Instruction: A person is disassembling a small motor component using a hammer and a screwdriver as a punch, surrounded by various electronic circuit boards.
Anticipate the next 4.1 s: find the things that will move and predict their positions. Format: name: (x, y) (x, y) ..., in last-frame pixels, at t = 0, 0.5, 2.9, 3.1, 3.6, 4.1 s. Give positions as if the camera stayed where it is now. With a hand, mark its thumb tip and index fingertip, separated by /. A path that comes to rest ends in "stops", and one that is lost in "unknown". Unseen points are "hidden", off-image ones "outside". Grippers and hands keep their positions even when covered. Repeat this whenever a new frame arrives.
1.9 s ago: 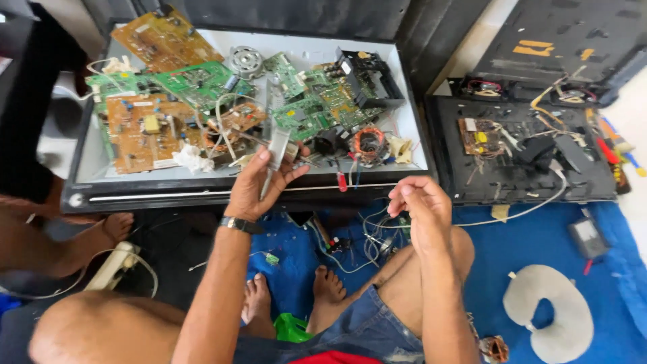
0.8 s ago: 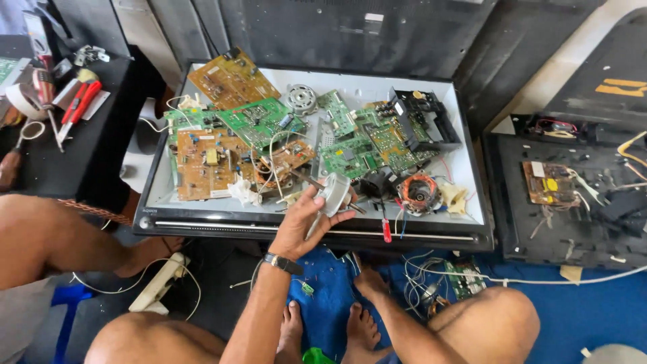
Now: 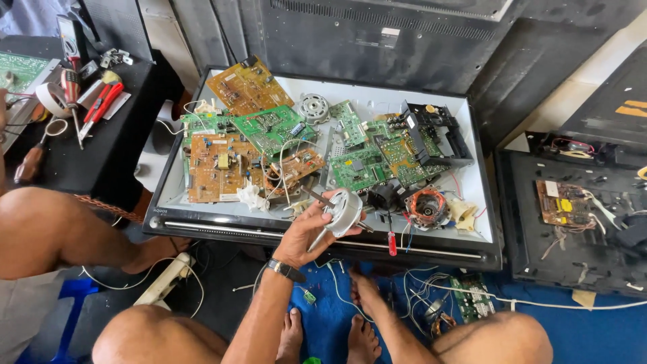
silver motor housing with rotor shaft: (344, 212) (345, 214) (333, 201) (330, 198) (326, 206) (336, 214)
wooden-handled hammer: (356, 273) (365, 283) (405, 321) (395, 301) (417, 287) (420, 268)
left hand: (331, 219)/(343, 188) (334, 226)/(340, 189) (314, 202)/(336, 179) (305, 191)/(330, 180) (301, 189)/(351, 193) (311, 179)/(358, 197)
right hand: (351, 269)/(352, 285) (361, 282)/(359, 294) outside outside (418, 346)/(400, 347) (411, 314)/(393, 303)

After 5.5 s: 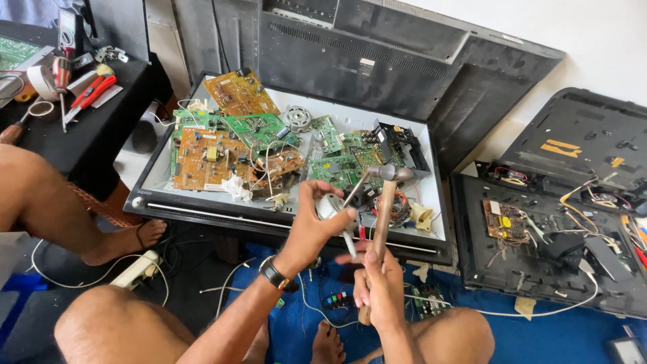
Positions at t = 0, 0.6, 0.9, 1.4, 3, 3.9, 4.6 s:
silver motor housing with rotor shaft: (333, 207) (358, 232) (357, 234) (332, 183) (302, 165) (325, 227) (366, 282)
wooden-handled hammer: (380, 233) (383, 232) (387, 236) (427, 250) (362, 300) hidden outside
left hand: (350, 214)/(329, 188) (390, 263)/(346, 181) (380, 257)/(360, 223) (337, 195)/(321, 169) (312, 165)/(310, 184) (320, 257)/(327, 233) (357, 309)/(353, 285)
right hand: (373, 253)/(358, 246) (377, 261)/(367, 271) (368, 270)/(360, 255) (411, 280)/(393, 271) (364, 335)/(361, 334) unknown

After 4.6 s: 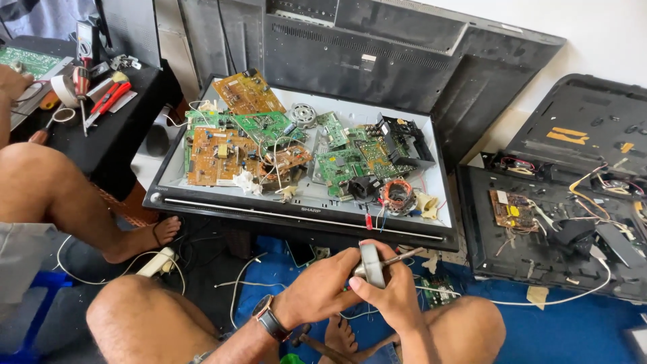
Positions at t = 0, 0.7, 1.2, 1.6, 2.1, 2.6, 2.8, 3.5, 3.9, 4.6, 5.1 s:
silver motor housing with rotor shaft: (371, 265) (372, 273) (365, 249) (365, 249) (360, 251) (355, 242) (362, 234) (344, 155) (332, 143) (337, 142) (342, 162)
left hand: (362, 289)/(358, 268) (368, 298)/(374, 259) (360, 267)/(363, 245) (360, 274)/(367, 252) (358, 276)/(365, 263) (358, 264)/(351, 238) (362, 253)/(354, 235) (346, 178)/(339, 157) (349, 180)/(348, 170) (352, 166)/(342, 140) (351, 184)/(347, 156)
right hand: (355, 283)/(361, 244) (361, 299)/(361, 250) (339, 264)/(362, 227) (343, 271)/(360, 228) (345, 279)/(352, 227) (328, 264)/(351, 219) (339, 243)/(355, 215) (311, 167)/(342, 145) (306, 151)/(330, 134) (309, 157)/(337, 129) (310, 191)/(344, 136)

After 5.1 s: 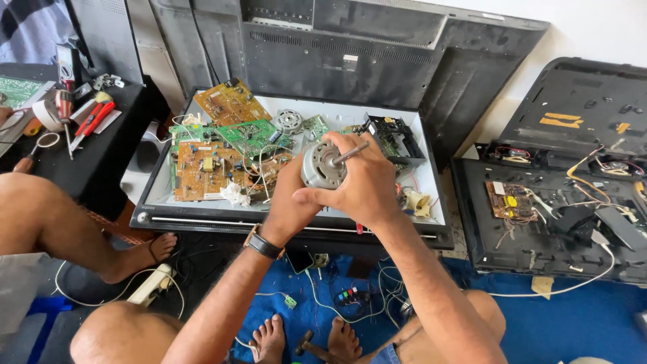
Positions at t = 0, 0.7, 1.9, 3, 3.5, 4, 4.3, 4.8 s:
silver motor housing with rotor shaft: (325, 166) (328, 170) (334, 183) (328, 178) (328, 182) (322, 171) (323, 178) (319, 172)
left hand: (337, 187)/(330, 159) (328, 185)/(323, 170) (332, 192)/(336, 202) (333, 181)/(321, 203) (309, 178)/(328, 205) (324, 177)/(316, 189) (308, 178)/(322, 201) (321, 178)/(317, 192)
right hand: (294, 198)/(324, 139) (297, 190)/(328, 153) (324, 201)/(328, 172) (334, 186)/(339, 177) (339, 184)/(336, 178) (330, 183)/(337, 169) (334, 184)/(334, 174) (328, 182)/(331, 171)

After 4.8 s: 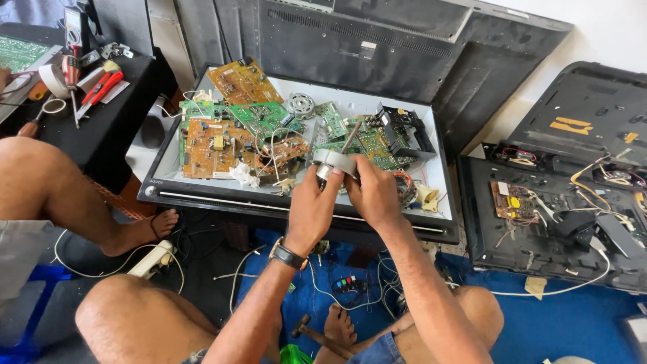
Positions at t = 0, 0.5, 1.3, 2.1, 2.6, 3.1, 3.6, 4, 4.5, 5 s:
silver motor housing with rotor shaft: (335, 163) (335, 166) (336, 162) (338, 168) (334, 163) (333, 169) (337, 175) (335, 180) stops
left hand: (338, 168)/(330, 183) (319, 163)/(340, 187) (331, 163)/(326, 179) (321, 168)/(335, 190) (336, 163)/(332, 182) (317, 166)/(337, 192) (336, 180)/(331, 198) (320, 179)/(334, 204) (324, 187)/(325, 207) (321, 182)/(335, 208)
right hand: (342, 173)/(346, 163) (344, 172)/(344, 165) (344, 172)/(347, 166) (347, 176)/(345, 166) (341, 173)/(343, 166) (345, 174)/(341, 165) (337, 184)/(340, 174) (340, 186)/(338, 177) (338, 192)/(336, 182) (343, 190)/(337, 175)

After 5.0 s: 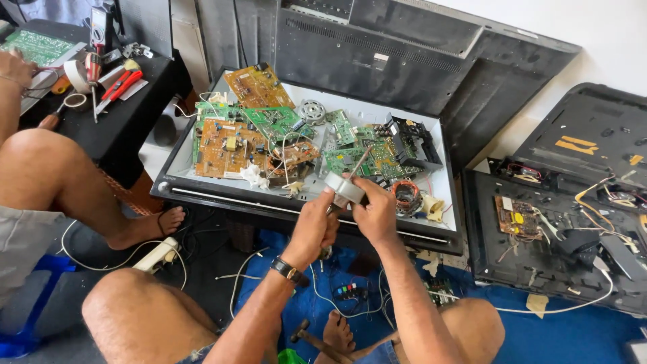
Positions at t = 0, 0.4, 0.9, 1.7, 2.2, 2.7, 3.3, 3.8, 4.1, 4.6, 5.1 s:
silver motor housing with rotor shaft: (344, 189) (343, 194) (342, 200) (343, 191) (337, 191) (342, 201) (348, 198) (354, 199) (355, 203) (354, 208) (346, 220)
left hand: (331, 187)/(343, 214) (329, 191)/(327, 219) (331, 196)/(330, 223) (343, 196)/(342, 194) (336, 203)/(334, 196) (341, 212)/(336, 202) (331, 201)/(341, 203) (349, 226)/(328, 186) (364, 234)/(339, 203) (348, 227)/(340, 206) (346, 241)/(340, 216)
right hand: (351, 196)/(347, 181) (352, 193)/(344, 183) (354, 195)/(346, 184) (346, 202)/(350, 192) (340, 205)/(343, 189) (343, 211)/(347, 197) (353, 208)/(353, 191) (349, 211)/(347, 214) (353, 219)/(349, 211) (350, 221)/(347, 215) (352, 234)/(363, 201)

